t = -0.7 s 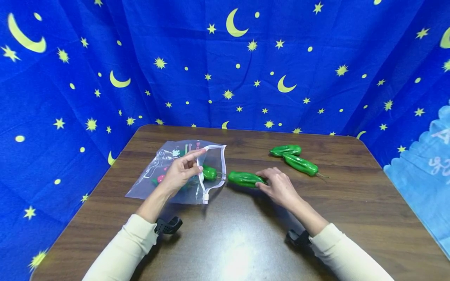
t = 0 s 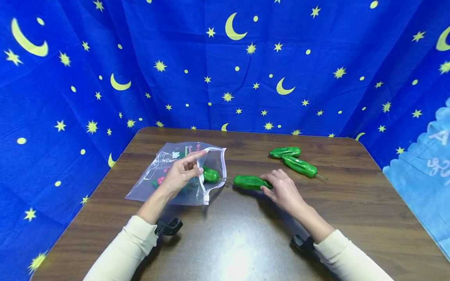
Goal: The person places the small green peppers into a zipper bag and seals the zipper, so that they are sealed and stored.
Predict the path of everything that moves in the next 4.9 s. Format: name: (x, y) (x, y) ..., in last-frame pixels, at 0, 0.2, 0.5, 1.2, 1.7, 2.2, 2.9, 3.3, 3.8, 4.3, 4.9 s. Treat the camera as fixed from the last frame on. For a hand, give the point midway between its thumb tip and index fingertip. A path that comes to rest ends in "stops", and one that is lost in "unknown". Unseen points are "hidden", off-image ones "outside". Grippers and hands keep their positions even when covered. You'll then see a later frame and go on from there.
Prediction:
small green pepper: (252, 183) (251, 183) (250, 181) (245, 185) (242, 186) (239, 182) (235, 177) (225, 176) (217, 173) (212, 171) (210, 172)
right hand: (259, 183) (258, 183) (256, 181) (252, 184) (251, 182) (248, 178) (242, 176) (233, 176) (223, 174) (217, 171) (215, 170)

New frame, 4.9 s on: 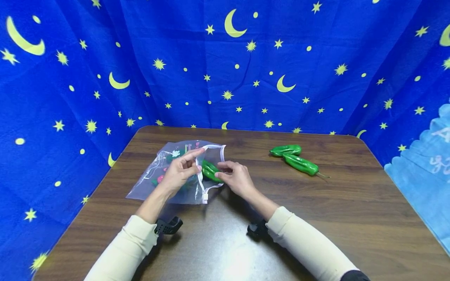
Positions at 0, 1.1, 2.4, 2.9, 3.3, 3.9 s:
small green pepper: (301, 164) (301, 164) (298, 164) (301, 163) (301, 163) (291, 166)
right hand: (215, 170) (268, 159) (308, 158) (310, 163) (310, 167) (301, 170)

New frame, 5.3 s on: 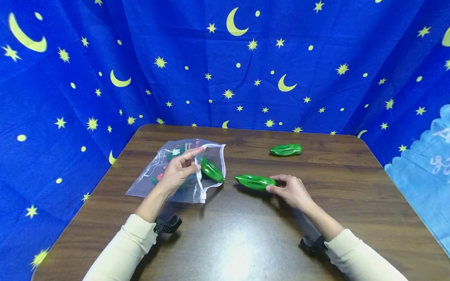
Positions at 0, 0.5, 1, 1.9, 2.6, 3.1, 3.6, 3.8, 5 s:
small green pepper: (256, 183) (246, 185) (240, 183) (225, 177) (218, 175) (212, 173) (210, 170) (211, 171) (209, 174)
right hand: (266, 184) (257, 185) (250, 184) (234, 179) (225, 177) (217, 175) (214, 173) (214, 173) (258, 151)

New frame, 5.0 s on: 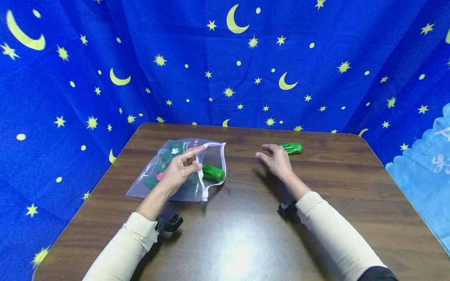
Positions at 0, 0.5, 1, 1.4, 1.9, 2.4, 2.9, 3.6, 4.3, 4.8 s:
small curved green pepper: (289, 148) (289, 148) (284, 149) (285, 149) (284, 148) (283, 151) (277, 152) (263, 165) (248, 179) (243, 183)
right hand: (258, 150) (274, 146) (286, 144) (291, 145) (289, 151) (291, 153) (287, 155) (273, 169) (258, 181) (253, 183)

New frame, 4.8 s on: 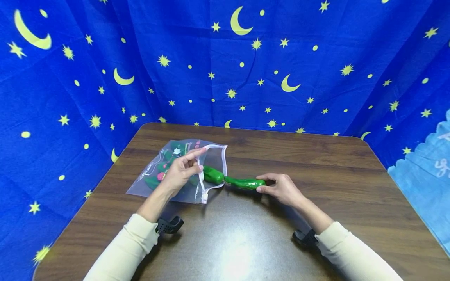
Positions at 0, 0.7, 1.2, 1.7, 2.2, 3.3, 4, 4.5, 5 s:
small curved green pepper: (245, 183) (232, 182) (223, 178) (217, 173) (214, 170) (212, 174) stops
right hand: (254, 185) (241, 182) (231, 179) (223, 176) (219, 172) (223, 182) (216, 185) (212, 184) (219, 185)

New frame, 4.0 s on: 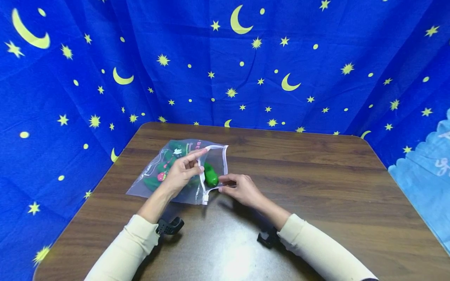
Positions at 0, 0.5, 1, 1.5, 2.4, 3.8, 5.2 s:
left hand: (204, 159) (204, 160) (203, 161) (202, 164) (194, 196) (201, 216) (202, 207)
right hand: (217, 185) (212, 184) (219, 184) (221, 191) (209, 214) (205, 212) (212, 183)

